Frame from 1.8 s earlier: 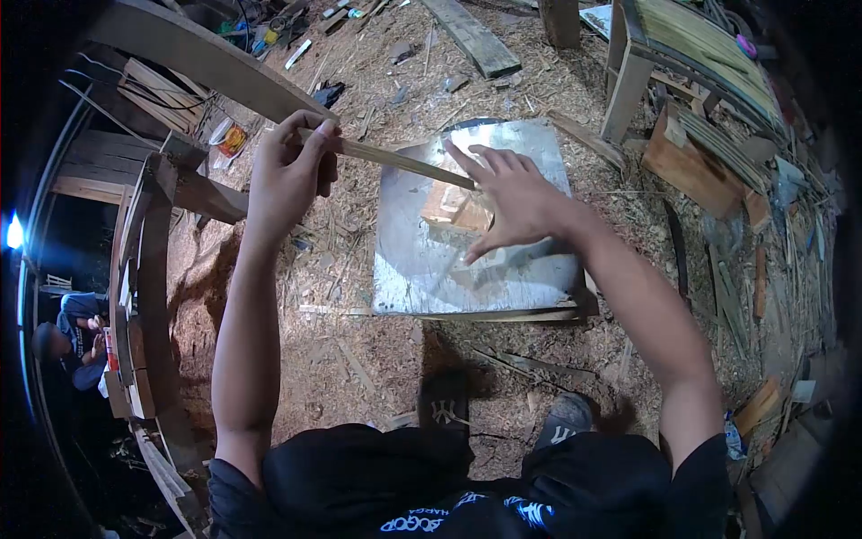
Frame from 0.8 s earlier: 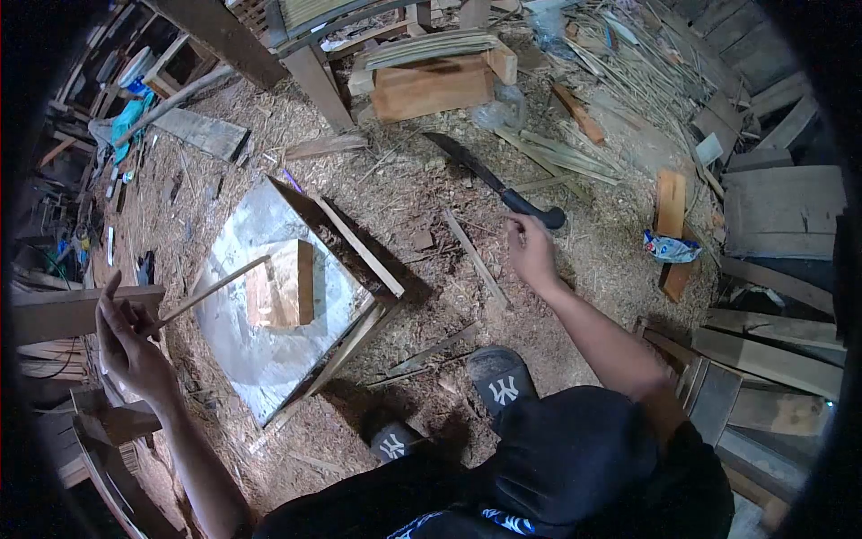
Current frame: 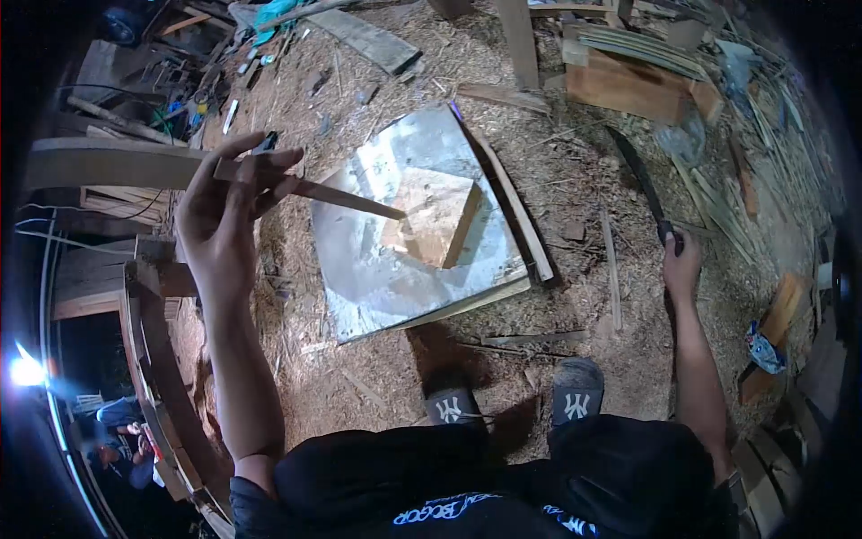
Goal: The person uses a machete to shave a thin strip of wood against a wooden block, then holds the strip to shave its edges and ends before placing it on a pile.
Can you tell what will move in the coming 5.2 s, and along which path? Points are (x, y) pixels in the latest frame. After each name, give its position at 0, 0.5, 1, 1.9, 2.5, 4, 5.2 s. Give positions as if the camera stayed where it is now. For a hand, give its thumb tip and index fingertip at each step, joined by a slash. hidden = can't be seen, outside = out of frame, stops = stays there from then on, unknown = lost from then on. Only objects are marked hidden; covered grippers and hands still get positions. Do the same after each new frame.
thin wooden strip: (315, 191) (318, 205) (311, 224) (327, 281) (338, 279) (330, 283) (347, 277)
black-handled machete: (649, 191) (645, 193) (650, 197) (472, 206) (470, 202) (456, 216) (462, 196)
left hand: (244, 157)/(258, 129) (249, 182)/(240, 146) (240, 203)/(271, 212) (263, 297)/(313, 325) (263, 305)/(318, 314) (257, 321)/(304, 325) (277, 284)/(315, 316)
right hand: (671, 231)/(678, 226) (656, 240)/(667, 225) (654, 237)/(664, 252) (516, 266)/(543, 294) (507, 261)/(528, 278) (499, 273)/(530, 293) (489, 282)/(509, 280)

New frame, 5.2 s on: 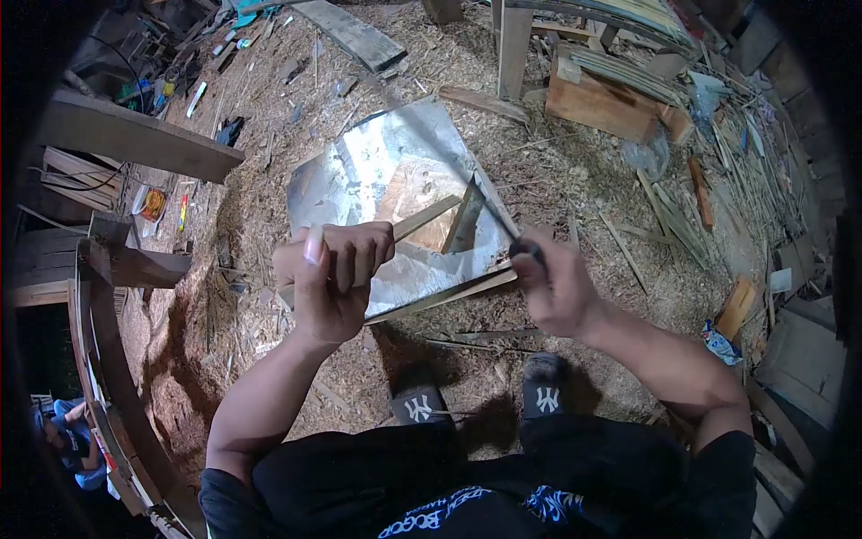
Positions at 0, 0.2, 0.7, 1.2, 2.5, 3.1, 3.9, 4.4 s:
black-handled machete: (474, 181) (458, 211) (461, 206) (471, 201) (474, 204) (491, 205) (449, 141) (494, 221)
left hand: (308, 237)/(327, 288) (316, 233)/(330, 288) (315, 220)/(331, 279) (305, 210)/(326, 277) (321, 230)/(319, 280) (347, 261)/(335, 288) (339, 252)/(331, 286) (330, 237)/(323, 280)
right hand: (512, 257)/(515, 262) (497, 256)/(516, 273) (502, 247)/(520, 267) (503, 243)/(524, 263) (500, 242)/(513, 264) (510, 261)/(515, 274) stops

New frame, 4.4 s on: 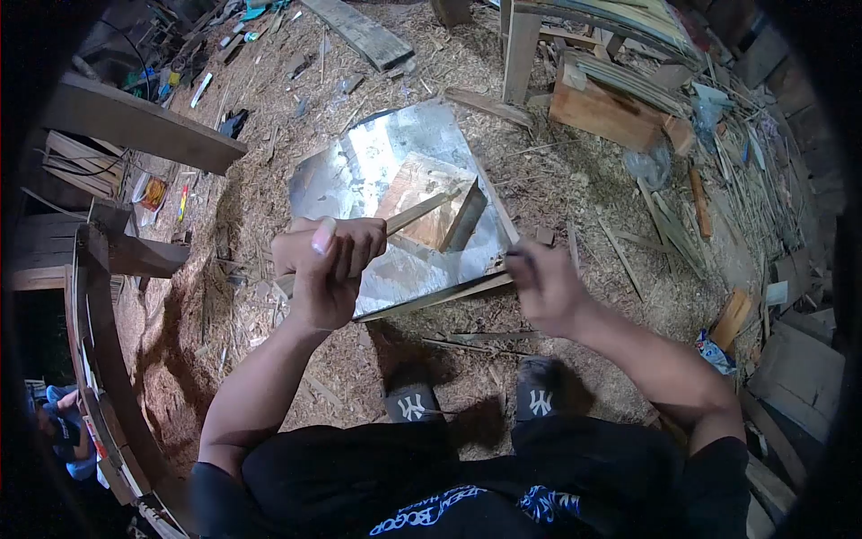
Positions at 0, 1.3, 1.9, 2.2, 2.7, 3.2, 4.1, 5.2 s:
thin wooden strip: (374, 232) (337, 244) (326, 246) (317, 246) (342, 249) (350, 249) (346, 262) (351, 255)
black-handled machete: (496, 222) (482, 239) (485, 227) (489, 210) (460, 177) (467, 204) (461, 215) (471, 221)
left hand: (335, 229)/(325, 273) (316, 216)/(337, 269) (301, 224)/(332, 268) (290, 237)/(303, 276) (314, 266)/(321, 292) (325, 260)/(327, 287) (346, 274)/(337, 297) (338, 256)/(340, 286)
right hand: (517, 261)/(511, 272) (491, 271)/(504, 276) (511, 262)/(523, 297) (528, 257)/(532, 289) (511, 276)/(503, 218) (508, 274)/(500, 236) (512, 289)/(496, 242) (515, 281)/(503, 244)

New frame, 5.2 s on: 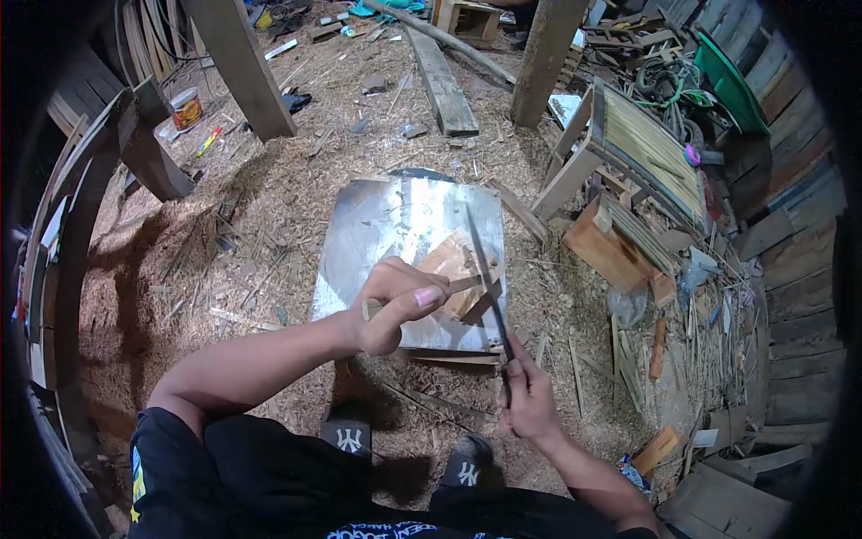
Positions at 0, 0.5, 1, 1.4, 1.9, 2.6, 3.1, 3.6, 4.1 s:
thin wooden strip: (431, 292) (427, 288) (427, 286) (426, 284) (423, 280) (426, 276) (425, 273) (433, 266) (434, 266)
black-handled machete: (493, 303) (514, 289) (515, 311) (505, 329) (491, 312) (493, 314) (511, 321) (500, 311) (515, 310)
left hand: (430, 289)/(400, 311) (422, 278)/(399, 308) (419, 265)/(394, 306) (417, 263)/(391, 302) (411, 253)/(387, 293) (412, 250)/(385, 293) (410, 246)/(384, 288) (415, 230)/(391, 273) (414, 226)/(388, 271)
right hand: (511, 361)/(509, 330) (524, 370)/(520, 330) (519, 384)/(519, 344) (504, 376)/(505, 339) (506, 373)/(508, 338) (509, 374)/(509, 341) (511, 380)/(513, 341) (515, 366)/(516, 334) (530, 361)/(523, 332)

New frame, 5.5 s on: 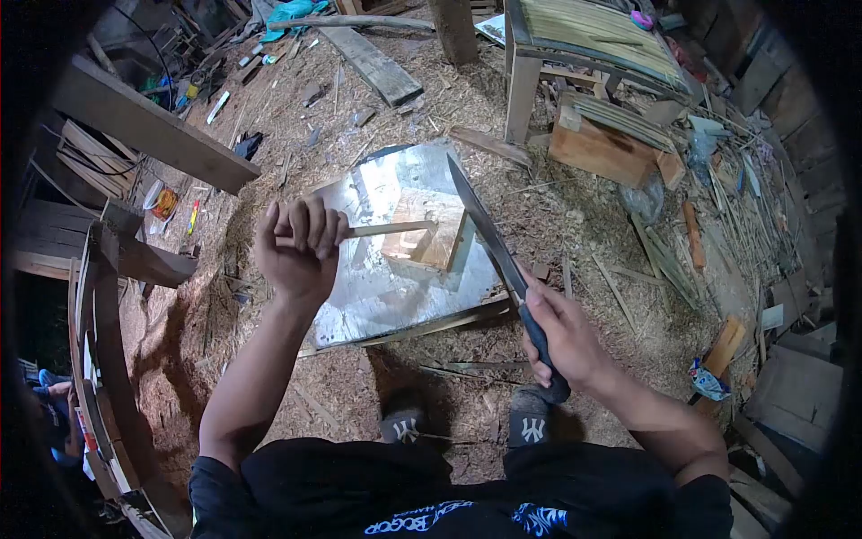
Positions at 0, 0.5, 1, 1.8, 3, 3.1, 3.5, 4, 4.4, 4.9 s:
thin wooden strip: (356, 232) (385, 260) (383, 258) (379, 256) (384, 257) (385, 257) (382, 258) (377, 260) (381, 251) (405, 243)
black-handled machete: (509, 269) (480, 261) (475, 279) (463, 263) (468, 237) (451, 229) (459, 234) (445, 250) (534, 203) (523, 207)
square wooden block: (426, 230) (426, 230) (426, 230) (426, 230) (426, 230) (426, 230) (426, 230) (422, 245) (428, 249) (428, 249)
left hand: (274, 196)/(294, 244) (341, 299)/(338, 307) unknown
right hand: (532, 290)/(514, 265) (525, 343)/(513, 293) (513, 337)/(504, 299) (517, 341)/(505, 290) (512, 305)/(500, 259) (509, 308)/(494, 257) (501, 299)/(491, 255) (496, 309)/(482, 262) (513, 264)/(521, 266) (500, 252)/(502, 249)

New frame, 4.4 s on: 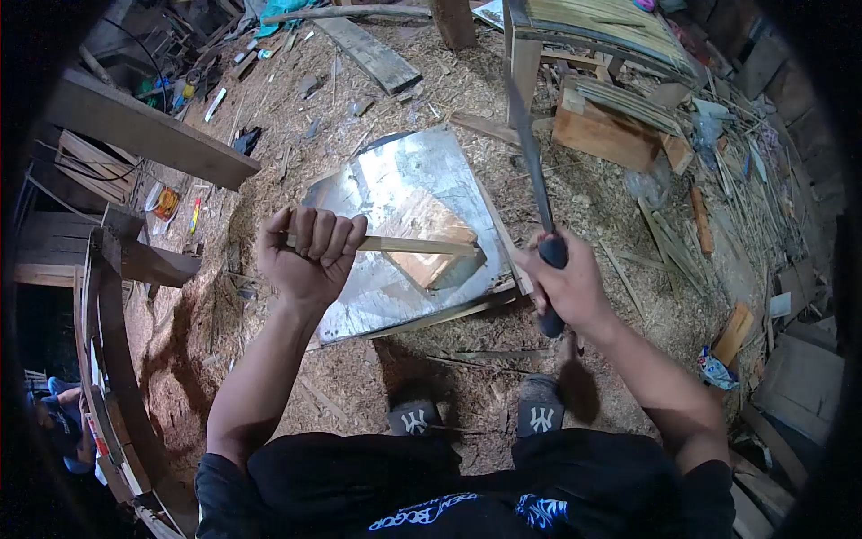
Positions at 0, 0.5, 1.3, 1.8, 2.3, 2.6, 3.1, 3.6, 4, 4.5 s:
thin wooden strip: (380, 244) (405, 234) (409, 237) (408, 242) (411, 243) (409, 246) stops
black-handled machete: (539, 189) (527, 194) (536, 191) (532, 170) (537, 167) (534, 171) (539, 177) (530, 195) (539, 184) (537, 191)
left hand: (280, 201)/(295, 251) (313, 187)/(311, 227) (313, 188)/(312, 231) (315, 193)/(311, 236) (316, 195)/(311, 237) (314, 196)/(309, 238) (311, 195)/(308, 242) stops
right hand: (519, 253)/(526, 254) (504, 241)/(507, 238) (509, 235)/(510, 230) (504, 244)/(514, 235) (508, 247)/(516, 235) (507, 248)/(514, 236) (511, 247)/(518, 239) (502, 254)/(512, 247) (508, 248)/(516, 238) (510, 251)/(515, 242)

